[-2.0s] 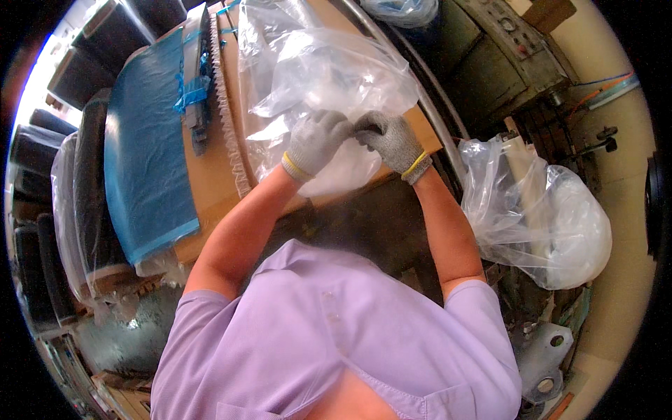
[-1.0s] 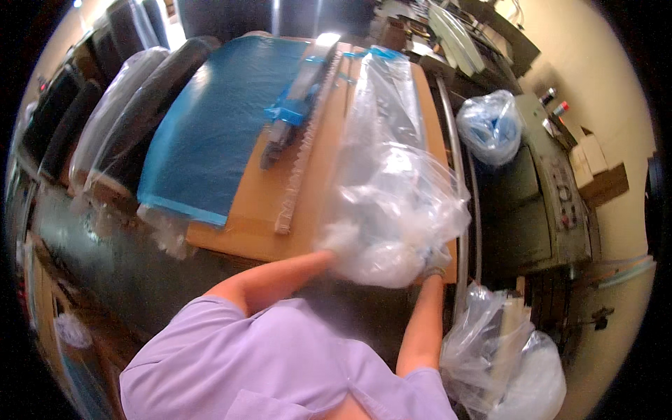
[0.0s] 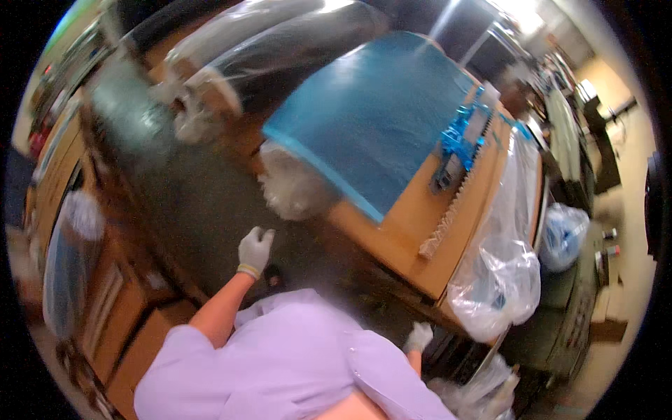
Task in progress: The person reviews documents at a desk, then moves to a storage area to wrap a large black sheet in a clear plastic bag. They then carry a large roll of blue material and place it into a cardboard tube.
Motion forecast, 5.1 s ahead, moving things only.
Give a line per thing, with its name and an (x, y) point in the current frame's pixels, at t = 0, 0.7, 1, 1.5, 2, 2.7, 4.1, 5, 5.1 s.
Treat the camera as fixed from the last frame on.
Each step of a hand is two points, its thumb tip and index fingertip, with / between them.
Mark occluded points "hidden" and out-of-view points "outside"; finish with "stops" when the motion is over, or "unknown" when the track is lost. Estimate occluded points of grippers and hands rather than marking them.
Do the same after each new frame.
blue film-covered sheet: (373, 121) (382, 112) (380, 126) (370, 122) (387, 110) (464, 192) (489, 213) (525, 239) (511, 245)
left hand: (277, 229)/(270, 236) (336, 169)/(333, 176) (339, 190)/(335, 202) (297, 155)/(295, 163) (278, 138)/(284, 140) (412, 200)/(416, 193) (393, 239)/(392, 235) (563, 224)/(567, 217) (534, 233)/(540, 226)
right hand: (419, 327)/(420, 328) (397, 193)/(375, 189) (399, 208)/(391, 219) (367, 216)/(360, 217) (415, 169)/(438, 139) (495, 331)/(499, 330) (552, 310)/(560, 308) (512, 340)/(511, 342) (505, 338)/(506, 346)

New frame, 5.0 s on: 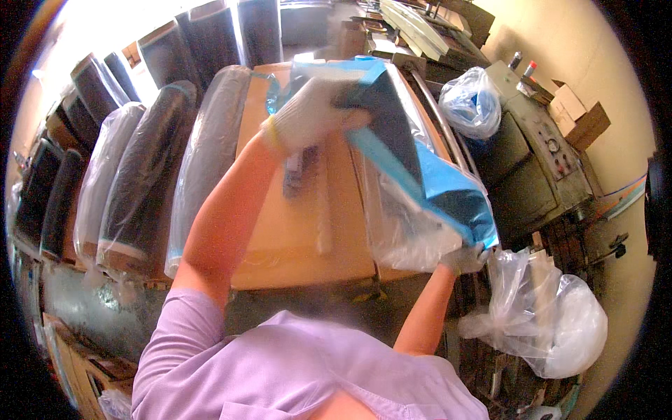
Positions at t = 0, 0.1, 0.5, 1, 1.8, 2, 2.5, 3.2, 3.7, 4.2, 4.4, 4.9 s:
knotted clear plastic bag: (412, 229) (412, 229) (412, 229) (421, 222) (414, 203) (403, 199) (417, 201) stops
blue film-covered sheet: (404, 152) (393, 172) (363, 135) (371, 126) (382, 137) (367, 130) stops
long serrated strip: (323, 194) (323, 194) (323, 194) (323, 194) (323, 194) (323, 194) (314, 171) (317, 151) (317, 151) (317, 151) (317, 151) (310, 174)
bundle of dark strips tied with blue film: (296, 160) (296, 160) (296, 160) (296, 160) (296, 160) (296, 160) (296, 160) (281, 117) (281, 117) (275, 139) (281, 136) (284, 146)
left hand: (362, 128)/(368, 114) (330, 175)/(337, 159) (287, 180)/(289, 174) (321, 180)/(326, 176) (348, 239)/(343, 239) (313, 235)/(314, 236) (282, 236)/(286, 235) (295, 173)/(286, 183) (298, 167)/(289, 184) (289, 196)/(279, 208) (290, 193)/(281, 203) (254, 229)/(253, 225)
right hand: (478, 241)/(482, 240) (466, 248)/(479, 249) (459, 187)/(462, 182) (468, 228)/(473, 227) (407, 230)/(422, 206) (405, 212)/(423, 198) (317, 242)/(329, 226) (314, 161)/(307, 160) (297, 161)/(304, 162) (285, 183)/(294, 182) (288, 182)/(298, 173) (317, 265)/(323, 249)

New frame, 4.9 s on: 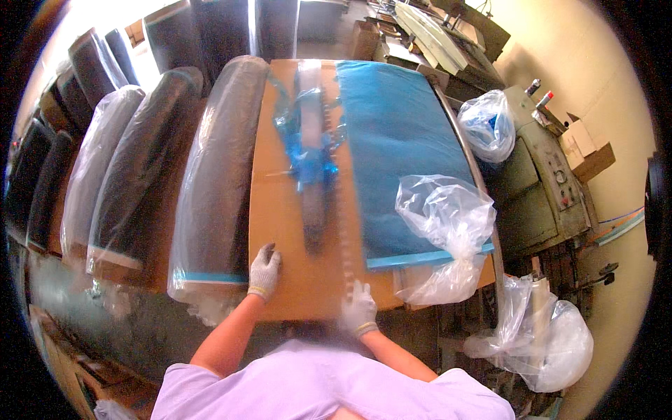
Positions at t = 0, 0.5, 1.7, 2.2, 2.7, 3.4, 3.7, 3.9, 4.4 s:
long serrated strip: (342, 194) (335, 179) hidden hidden hidden hidden hidden hidden hidden
left hand: (277, 251)/(273, 245) (214, 345)/(214, 344) (134, 411)/(145, 416) (84, 381)/(91, 385) (42, 316)/(45, 320) (48, 338)/(52, 343) unknown
right hand: (346, 293)/(354, 276) (342, 251)/(345, 236) (107, 316)/(107, 313) (62, 321)/(63, 317) (99, 277)/(103, 276) (40, 257)/(40, 256) (46, 258)/(47, 256) (44, 257)/(46, 256) (22, 244)/(23, 244)

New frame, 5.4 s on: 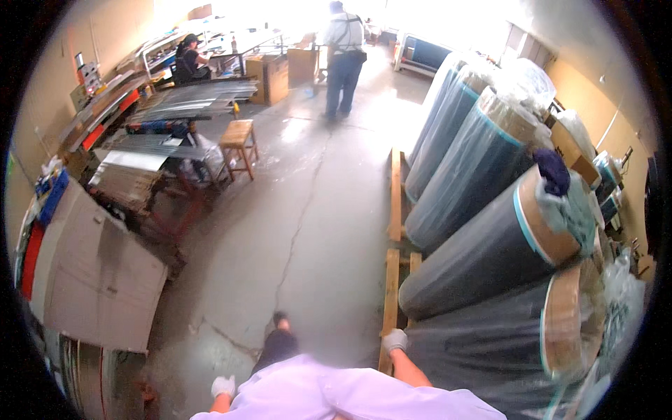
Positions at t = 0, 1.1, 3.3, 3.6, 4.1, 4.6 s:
left hand: (231, 379)/(225, 385) (300, 149)/(297, 152) (386, 69)/(386, 69) (389, 67)/(388, 69) (408, 46)/(408, 47) (401, 29)/(401, 30)
right hand: (386, 338)/(387, 339) (405, 199)/(405, 202) (429, 81)/(430, 83) (432, 64)/(433, 65) (435, 78)/(436, 79) (435, 53)/(435, 53)

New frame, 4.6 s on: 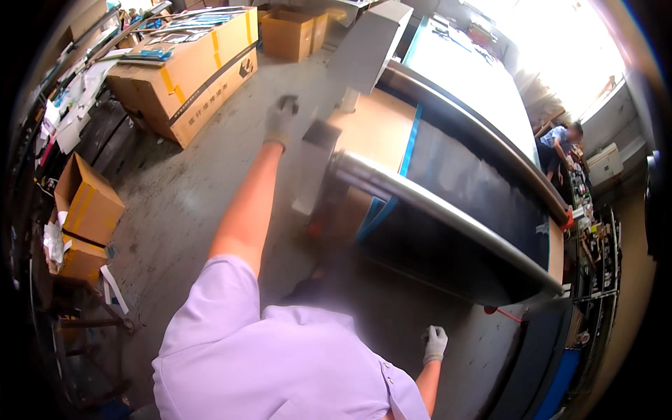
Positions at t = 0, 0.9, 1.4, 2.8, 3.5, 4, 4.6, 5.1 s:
large black film roll with blue edge: (436, 257) (415, 268) (417, 253) (405, 247) (401, 238) (411, 248) (409, 242) (401, 235)
left hand: (291, 99)/(296, 99) (316, 204)/(318, 213) (355, 189)/(349, 191) (361, 257)/(357, 254) (345, 209)/(334, 211) (339, 222)/(328, 222) (325, 223)/(321, 216) (336, 217)/(323, 212)
right hand: (431, 327)/(428, 330) (443, 288)/(442, 286) (432, 385)/(433, 387) (432, 277)/(436, 272) (417, 252)/(423, 240) (404, 281)/(407, 274) (420, 253)/(431, 228) (414, 251)/(422, 238)

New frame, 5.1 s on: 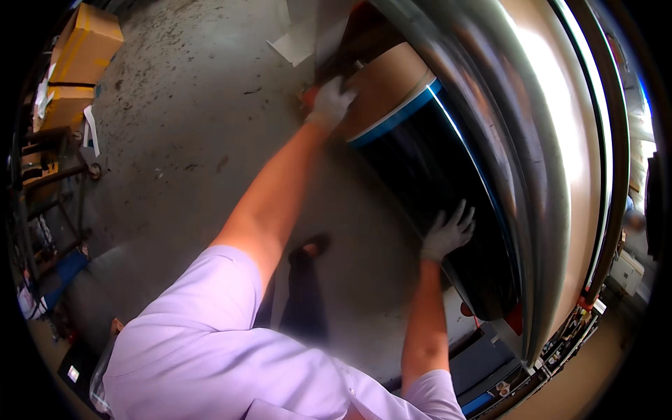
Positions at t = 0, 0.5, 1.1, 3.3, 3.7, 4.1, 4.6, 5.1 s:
left hand: (353, 88)/(338, 74) (371, 82)/(371, 68) (344, 112)/(329, 100) (132, 211)/(136, 220) (104, 102)/(114, 103) unknown
right hand: (443, 211)/(466, 202) (458, 187)/(481, 167) (408, 217)/(444, 198) unknown

